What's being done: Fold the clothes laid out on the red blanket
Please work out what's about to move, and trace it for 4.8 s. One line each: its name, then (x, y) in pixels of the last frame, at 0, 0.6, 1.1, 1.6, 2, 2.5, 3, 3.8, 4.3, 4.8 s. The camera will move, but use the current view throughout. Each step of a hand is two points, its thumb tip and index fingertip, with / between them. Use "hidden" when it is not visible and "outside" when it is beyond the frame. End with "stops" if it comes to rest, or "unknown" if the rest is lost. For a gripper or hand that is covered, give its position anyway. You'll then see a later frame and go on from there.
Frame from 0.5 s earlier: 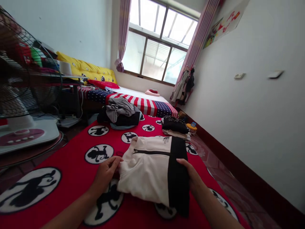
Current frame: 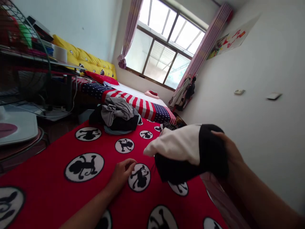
cream and black zip jacket: (168, 152) (173, 131) (176, 133) stops
left hand: (137, 163)/(139, 165) (136, 166)/(137, 169) (136, 165)/(137, 168) (134, 168)/(135, 169) (134, 168)/(135, 168) (134, 168)/(135, 168) (134, 167)/(136, 168) (134, 168)/(135, 168) (134, 168)/(135, 168) (129, 158)/(131, 157)

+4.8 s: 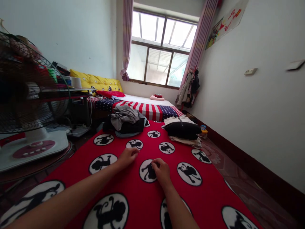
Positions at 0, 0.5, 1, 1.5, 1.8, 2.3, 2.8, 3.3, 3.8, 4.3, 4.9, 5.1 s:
gray long-sleeve printed shirt: (124, 116) (124, 116) (128, 114) (146, 161) (149, 166) (147, 168) (158, 170) (144, 174) (143, 180) (139, 174) (165, 168) (160, 168)
left hand: (138, 154)/(140, 154) (122, 127)/(113, 122) (127, 119)/(129, 119) (159, 195)/(166, 191) (142, 174)/(139, 147) (142, 171)/(143, 158) (141, 175)/(143, 156) (107, 149)/(107, 145) (135, 161)/(138, 154) (135, 159)/(139, 155) (133, 158)/(131, 148) (135, 163)/(134, 150)
right hand: (154, 163)/(151, 164) (154, 163)/(151, 164) (153, 161)/(151, 163) (163, 155)/(160, 156) (158, 156)/(157, 157) (149, 165)/(151, 156) (181, 155)/(184, 156) (162, 158)/(161, 159) (157, 161)/(157, 156) (135, 176)/(140, 171) unknown

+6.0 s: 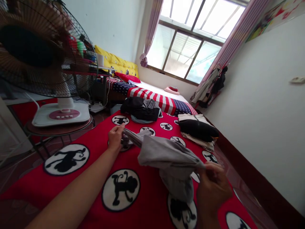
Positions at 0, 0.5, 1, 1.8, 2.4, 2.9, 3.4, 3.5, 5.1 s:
gray long-sleeve printed shirt: (168, 158) (182, 174) (153, 162) (152, 164) (156, 165) (155, 158) (151, 160) (151, 161) (144, 165)
left hand: (125, 124)/(123, 131) (136, 132)/(135, 128) (133, 130)/(146, 130) (140, 141)/(142, 137) (146, 154)/(158, 146) (175, 123)/(176, 119) (148, 144)/(147, 140) (146, 143)/(147, 142) (122, 226)/(132, 225)

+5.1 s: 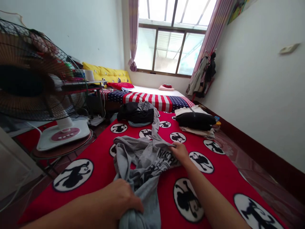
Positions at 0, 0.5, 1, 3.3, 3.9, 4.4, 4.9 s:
gray long-sleeve printed shirt: (145, 165) (155, 161) (163, 158) (161, 162) (156, 171) (161, 159) (167, 159)

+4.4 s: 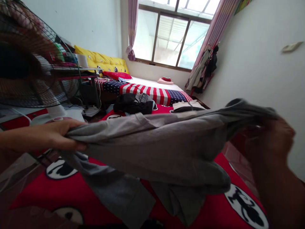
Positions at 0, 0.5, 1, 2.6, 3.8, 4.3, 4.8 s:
gray long-sleeve printed shirt: (157, 149) (164, 150) (163, 144) (169, 166) (164, 134) (168, 87) (162, 153)
left hand: (82, 148)/(92, 139) (121, 104)/(123, 101) (137, 155)/(150, 148) (138, 187)/(144, 186) (186, 195)/(188, 164) (146, 119)/(147, 116) (123, 125)/(120, 119)

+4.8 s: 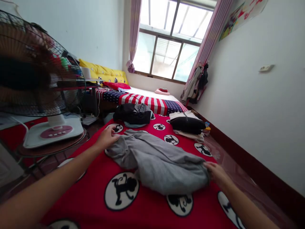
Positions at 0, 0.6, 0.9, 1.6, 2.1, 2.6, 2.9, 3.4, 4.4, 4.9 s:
gray long-sleeve printed shirt: (160, 162) (155, 160) (156, 152) (149, 146) (145, 148) (153, 167) (154, 173) (147, 178) (143, 174) (148, 177)
left hand: (123, 134)/(120, 128) (157, 210)/(160, 212) (167, 214)/(178, 188) (127, 158)/(126, 162) (114, 142)/(117, 140) (125, 193)/(133, 194) (138, 158)/(143, 151) (122, 198)/(125, 205) (120, 171)/(113, 175) (123, 155)/(122, 156)
right hand: (202, 162)/(204, 163) (183, 190)/(179, 189) (186, 139)/(183, 138) (183, 167)/(180, 167) (172, 157)/(175, 152) (179, 183)/(170, 178) (187, 156)/(185, 157) (169, 149)/(171, 140) (158, 143)/(157, 144) (201, 139)/(200, 145)

